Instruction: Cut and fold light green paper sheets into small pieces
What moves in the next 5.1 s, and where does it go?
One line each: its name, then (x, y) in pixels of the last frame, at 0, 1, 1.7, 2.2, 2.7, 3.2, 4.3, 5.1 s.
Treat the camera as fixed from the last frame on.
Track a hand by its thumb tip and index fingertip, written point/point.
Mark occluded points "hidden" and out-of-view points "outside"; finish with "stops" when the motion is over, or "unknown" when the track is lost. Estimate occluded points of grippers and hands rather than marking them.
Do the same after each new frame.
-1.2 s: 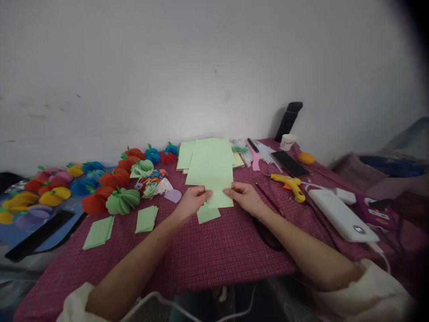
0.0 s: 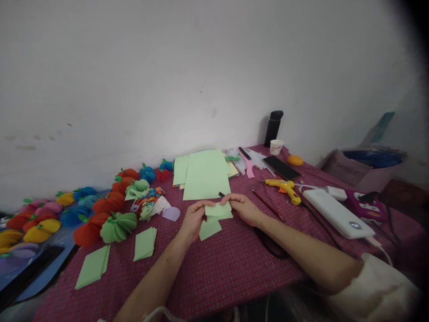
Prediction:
small light green paper piece: (219, 210) (220, 219) (216, 213) (218, 218) (218, 221) (218, 227) (220, 221) (222, 222)
left hand: (210, 208)/(213, 206) (217, 209)/(219, 214) (213, 205)/(215, 210) (216, 209)/(218, 213) (217, 210)/(218, 217) (222, 213)/(218, 222) (216, 207)/(218, 218) (219, 211)/(220, 220)
right hand: (227, 204)/(221, 204) (224, 211)/(223, 216) (225, 201)/(225, 210) (224, 203)/(227, 215) (224, 207)/(228, 216) (223, 211)/(229, 220) (224, 207)/(226, 214) (225, 206)/(225, 213)

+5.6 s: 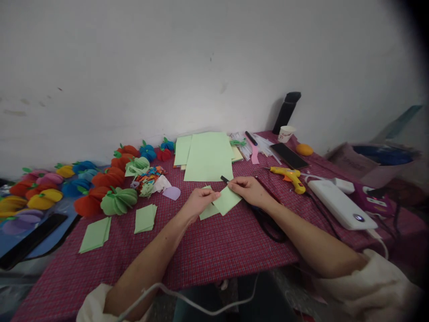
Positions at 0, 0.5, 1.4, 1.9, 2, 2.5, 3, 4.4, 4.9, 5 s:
small light green paper piece: (227, 200) (224, 196) (218, 191) (219, 195) (219, 195) (220, 197) (223, 207) (223, 210) (230, 205) (226, 209)
left hand: (220, 194)/(218, 202) (215, 189)/(217, 194) (220, 197)/(221, 196) (215, 189)/(217, 200) (215, 190)/(217, 200) (217, 192)/(217, 203) (223, 196)/(220, 206) (222, 199)/(218, 209) (207, 188)/(209, 194) (216, 196)/(217, 200)
right hand: (230, 185)/(229, 191) (231, 183)/(230, 189) (226, 195)/(228, 198) (226, 194)/(229, 201) (226, 193)/(229, 201) (227, 190)/(229, 198) (225, 196)/(226, 201) (226, 198)/(229, 204) (232, 192)/(237, 198) (229, 195)/(233, 201)

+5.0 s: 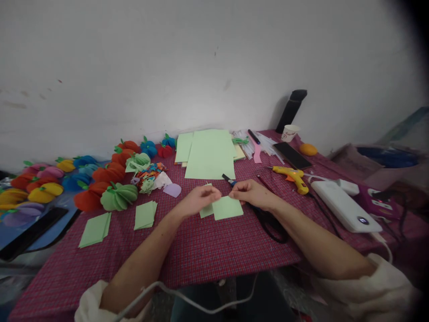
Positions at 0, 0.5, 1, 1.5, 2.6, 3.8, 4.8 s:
small light green paper piece: (227, 207) (220, 195) (220, 195) (219, 196) (216, 200) (215, 204) (216, 207)
left hand: (218, 194)/(218, 199) (217, 190)/(213, 198) (217, 190)/(214, 198) (216, 189)/(216, 197) (224, 197)/(222, 198) (226, 200)/(222, 204) (226, 201)/(223, 196)

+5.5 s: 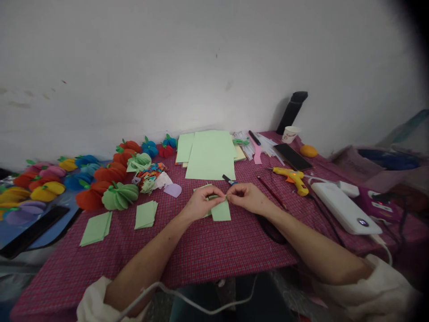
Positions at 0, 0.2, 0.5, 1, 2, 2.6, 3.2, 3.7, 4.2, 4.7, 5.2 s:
small light green paper piece: (220, 208) (219, 209) (218, 209) (217, 210) (219, 197) (218, 197) (220, 196) (223, 191) (226, 187) (220, 195) (217, 196)
left hand: (224, 199)/(224, 199) (224, 198)/(224, 199) (224, 198)/(225, 198) (225, 199)/(222, 190) (219, 188)/(218, 191) (216, 184)/(217, 188) (219, 187)/(219, 195) (217, 187)/(215, 195) (220, 191)/(219, 200) (220, 188)/(222, 189) (219, 187)/(220, 193)
right hand: (228, 197)/(228, 200) (228, 198)/(228, 201) (227, 198)/(227, 201) (227, 199)/(226, 202) (233, 189)/(232, 193) (233, 191)/(231, 194) (234, 189)/(233, 191) (238, 184)/(237, 187) (240, 180)/(239, 183) (235, 187)/(234, 190) (234, 186)/(229, 190)

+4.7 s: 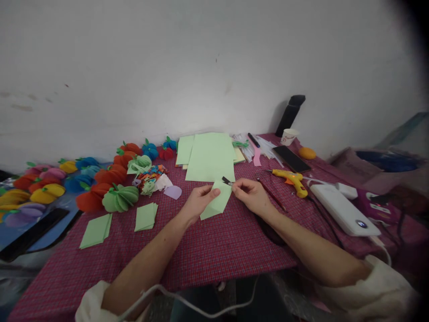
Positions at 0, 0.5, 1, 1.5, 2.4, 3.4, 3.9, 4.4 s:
small light green paper piece: (220, 197) (217, 198) (218, 194) (226, 206) (223, 211) (228, 208) (227, 210) (223, 197)
left hand: (219, 190)/(222, 191) (219, 189)/(219, 195) (217, 188)/(219, 193) (225, 197)/(221, 208) (225, 200)/(221, 210) (226, 203)/(222, 213) (225, 203)/(222, 213) (218, 195)/(217, 203)
right hand: (235, 189)/(234, 192) (233, 187)/(229, 192) (230, 190)/(231, 194) (226, 194)/(225, 194) (226, 195)/(226, 199) (228, 194)/(228, 198) (232, 189)/(235, 195) (230, 192)/(232, 196)

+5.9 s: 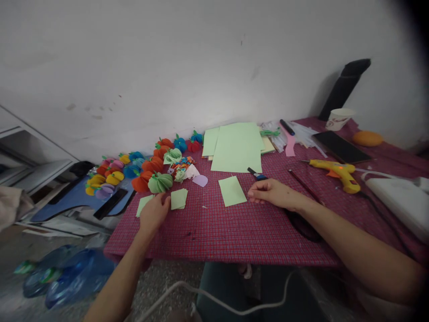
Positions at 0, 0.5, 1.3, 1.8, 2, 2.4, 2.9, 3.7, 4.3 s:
small light green paper piece: (232, 191) (232, 191) (232, 191) (234, 180) (230, 182) (236, 186) (239, 187) (235, 191) (235, 195)
left hand: (171, 197)/(168, 193) (193, 203)/(185, 189) (193, 198)/(189, 185) (221, 176)/(220, 174) (224, 177)/(218, 170) (231, 181)/(223, 166) (231, 185)/(233, 172) (238, 186)/(232, 182) (235, 185)/(234, 187)
right hand: (250, 194)/(250, 199) (248, 195)/(250, 201) (244, 201)/(247, 204) (248, 189)/(244, 190) (245, 194)/(242, 194) (245, 190)/(245, 194) (246, 188)/(248, 195) (244, 192)/(248, 198) (241, 195)/(241, 200)

